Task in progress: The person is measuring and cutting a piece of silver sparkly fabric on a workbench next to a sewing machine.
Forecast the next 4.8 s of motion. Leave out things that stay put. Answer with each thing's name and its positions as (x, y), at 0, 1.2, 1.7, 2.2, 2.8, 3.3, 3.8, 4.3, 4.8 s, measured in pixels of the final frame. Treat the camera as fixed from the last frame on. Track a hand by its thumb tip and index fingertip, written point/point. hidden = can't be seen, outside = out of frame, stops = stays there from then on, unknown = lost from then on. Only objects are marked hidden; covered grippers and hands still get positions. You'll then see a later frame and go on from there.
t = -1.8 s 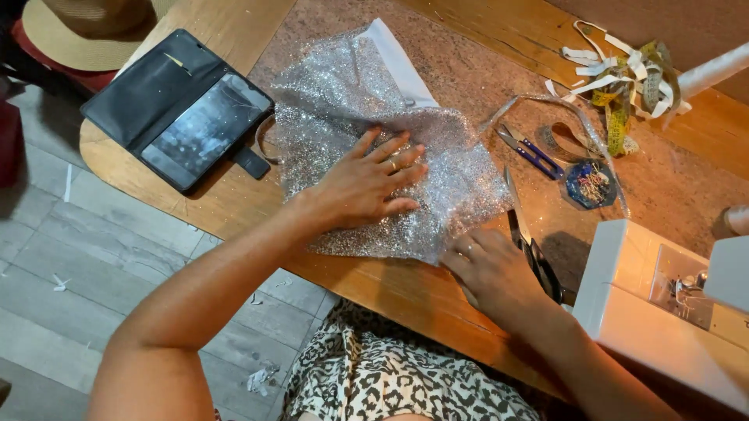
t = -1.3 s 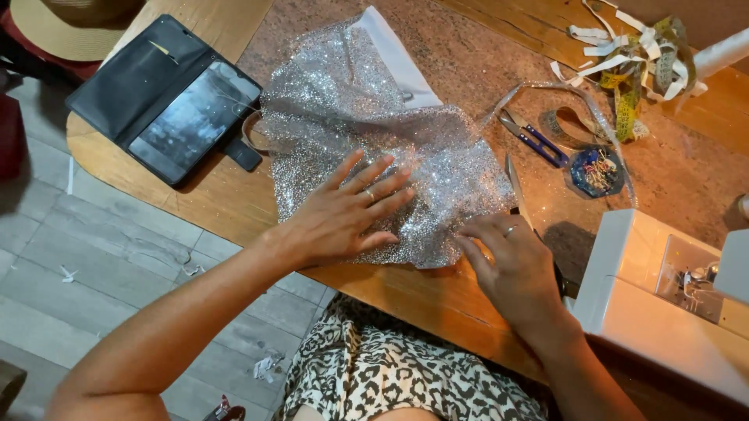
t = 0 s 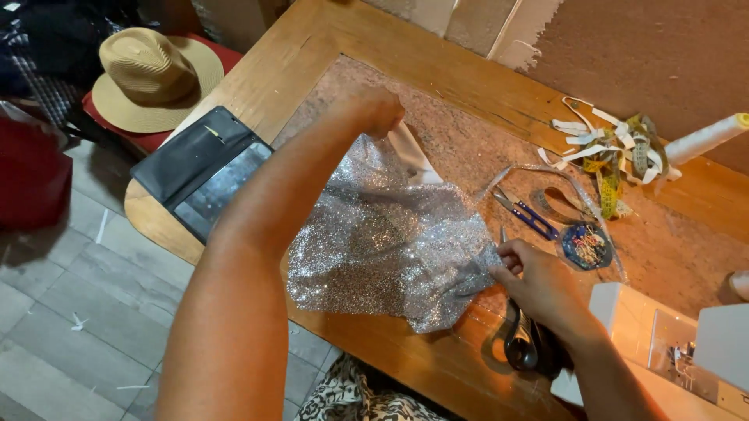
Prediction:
silver sparkly garment with white lining: (392, 234) (393, 169) (436, 73) (468, 60) outside outside outside outside (551, 43)
left hand: (381, 129)/(387, 127) outside outside outside unknown
right hand: (490, 268)/(498, 254) (528, 250)/(529, 259) outside outside outside unknown

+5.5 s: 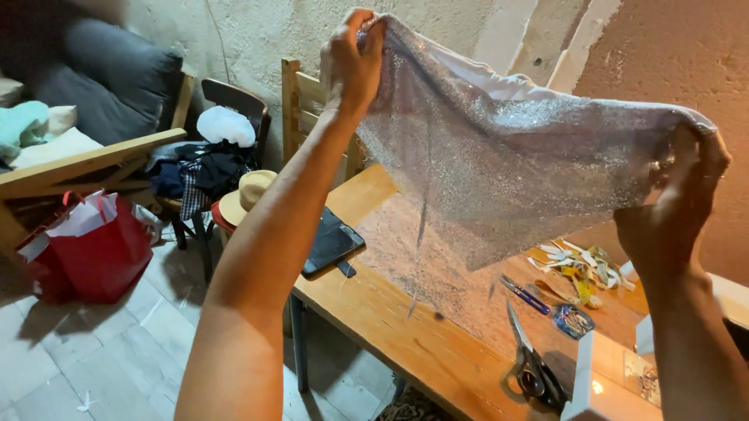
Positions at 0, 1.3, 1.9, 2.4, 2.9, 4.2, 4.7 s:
silver sparkly garment with white lining: (503, 152) (427, 320) (429, 321) (428, 314) (423, 321) (425, 277) (430, 280)
left hand: (384, 19)/(379, 21) (379, 210)/(373, 225) (369, 285)/(369, 286) (406, 229)/(403, 225) (388, 254)/(390, 257) (374, 206)/(372, 205) (363, 218)/(366, 214)
right hand: (635, 161)/(663, 122) (516, 350)/(512, 334) (485, 302)/(479, 313) (491, 301)/(496, 285) (483, 354)/(480, 342) (518, 311)/(517, 311) (539, 315)/(517, 298)

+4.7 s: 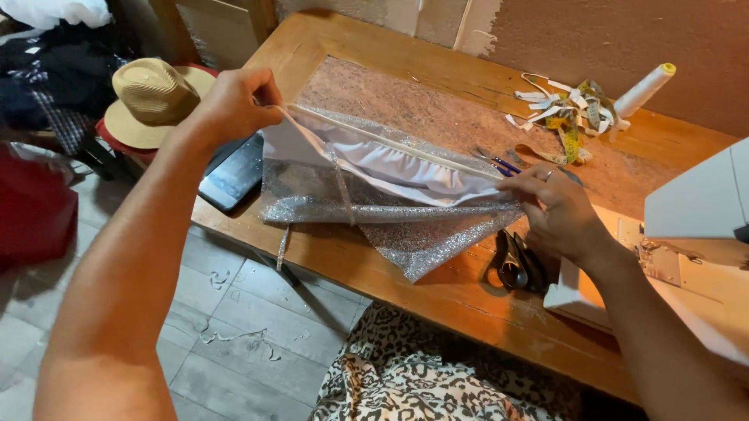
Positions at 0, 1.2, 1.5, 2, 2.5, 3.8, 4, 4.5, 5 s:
silver sparkly garment with white lining: (386, 187) (401, 209) (402, 209) (391, 189) (385, 184) (387, 190) (395, 196) (404, 199) (405, 197)
left hand: (273, 117)/(275, 109) (317, 149)/(310, 146) (333, 150)/(330, 140) (294, 94)/(293, 92) (268, 92)/(262, 90) (273, 151)/(270, 149) (288, 166)/(288, 159) (294, 186)/(301, 179) (296, 184)/(304, 180)
right hand: (528, 202)/(500, 186) (507, 200)/(504, 188) (505, 213)/(503, 172) (515, 201)/(505, 188) (518, 193)/(502, 177) (506, 166)/(496, 154) (508, 175)/(494, 161) (506, 180)/(504, 176) (509, 183)/(509, 171)

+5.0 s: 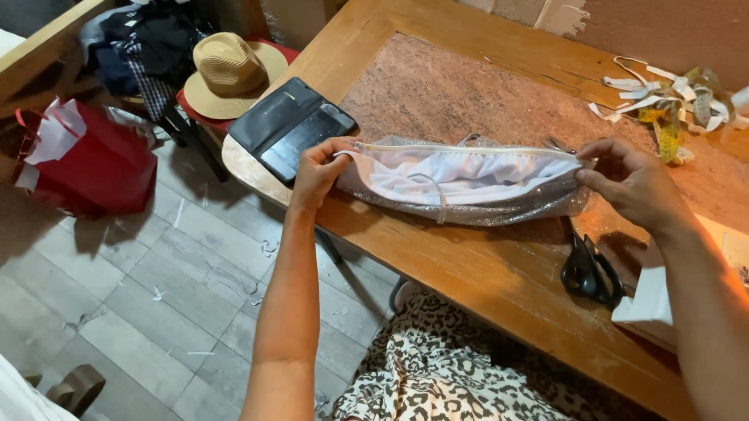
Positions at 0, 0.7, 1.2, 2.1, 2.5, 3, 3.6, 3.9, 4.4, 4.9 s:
silver sparkly garment with white lining: (459, 181) (460, 180) (461, 180) (456, 171) (458, 173) (448, 168) (461, 170) (465, 174) stops
left hand: (349, 159)/(357, 156) (357, 148)/(368, 150) (358, 153)/(365, 147) (316, 160)/(312, 167) (319, 149)/(319, 141) (511, 173)/(509, 170) (416, 175)/(419, 171) (384, 178)/(385, 171) (361, 189)/(354, 193) (373, 192)/(360, 184)

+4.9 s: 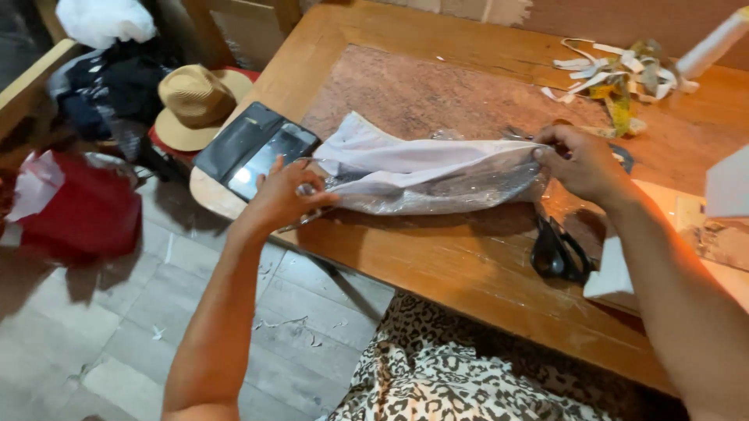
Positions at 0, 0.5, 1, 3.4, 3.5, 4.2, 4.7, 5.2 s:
silver sparkly garment with white lining: (427, 175) (427, 178) (432, 174) (443, 184) (439, 185) (414, 187) stops
yellow measuring tape: (619, 108) (619, 108) (619, 108) hidden (599, 79) (542, 109) (547, 106) (549, 105)
left hand: (337, 202)/(325, 196) (345, 192)/(341, 183) (327, 179)/(328, 181) unknown

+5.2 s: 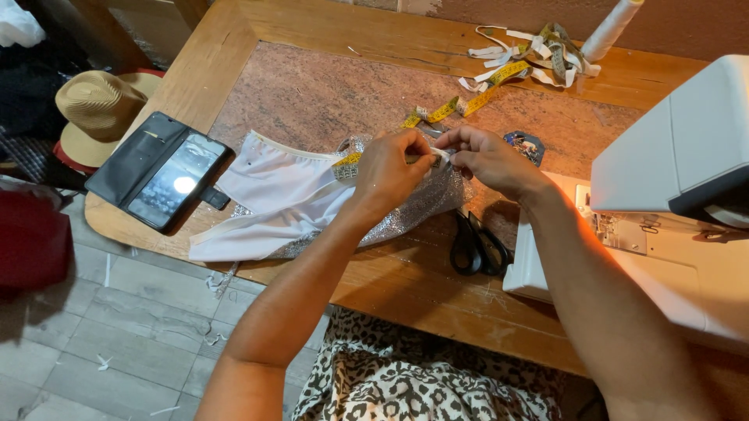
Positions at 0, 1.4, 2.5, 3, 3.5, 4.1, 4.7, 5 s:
yellow measuring tape: (441, 112) (442, 111) (441, 110) (440, 111) (419, 121) (373, 153) stops
left hand: (435, 162)/(432, 158) (434, 158)/(432, 159) (435, 162)/(434, 161) (435, 162)/(433, 159) (373, 182)/(372, 181) (327, 199)/(322, 214) (325, 188)/(308, 192) (328, 188)/(326, 187)
right hand: (457, 160)/(440, 149) (452, 155)/(437, 147) (453, 154)/(437, 151) (444, 163)/(436, 150) (448, 162)/(439, 147) (453, 158)/(444, 158) (454, 162)/(444, 163) (455, 162)/(447, 163)

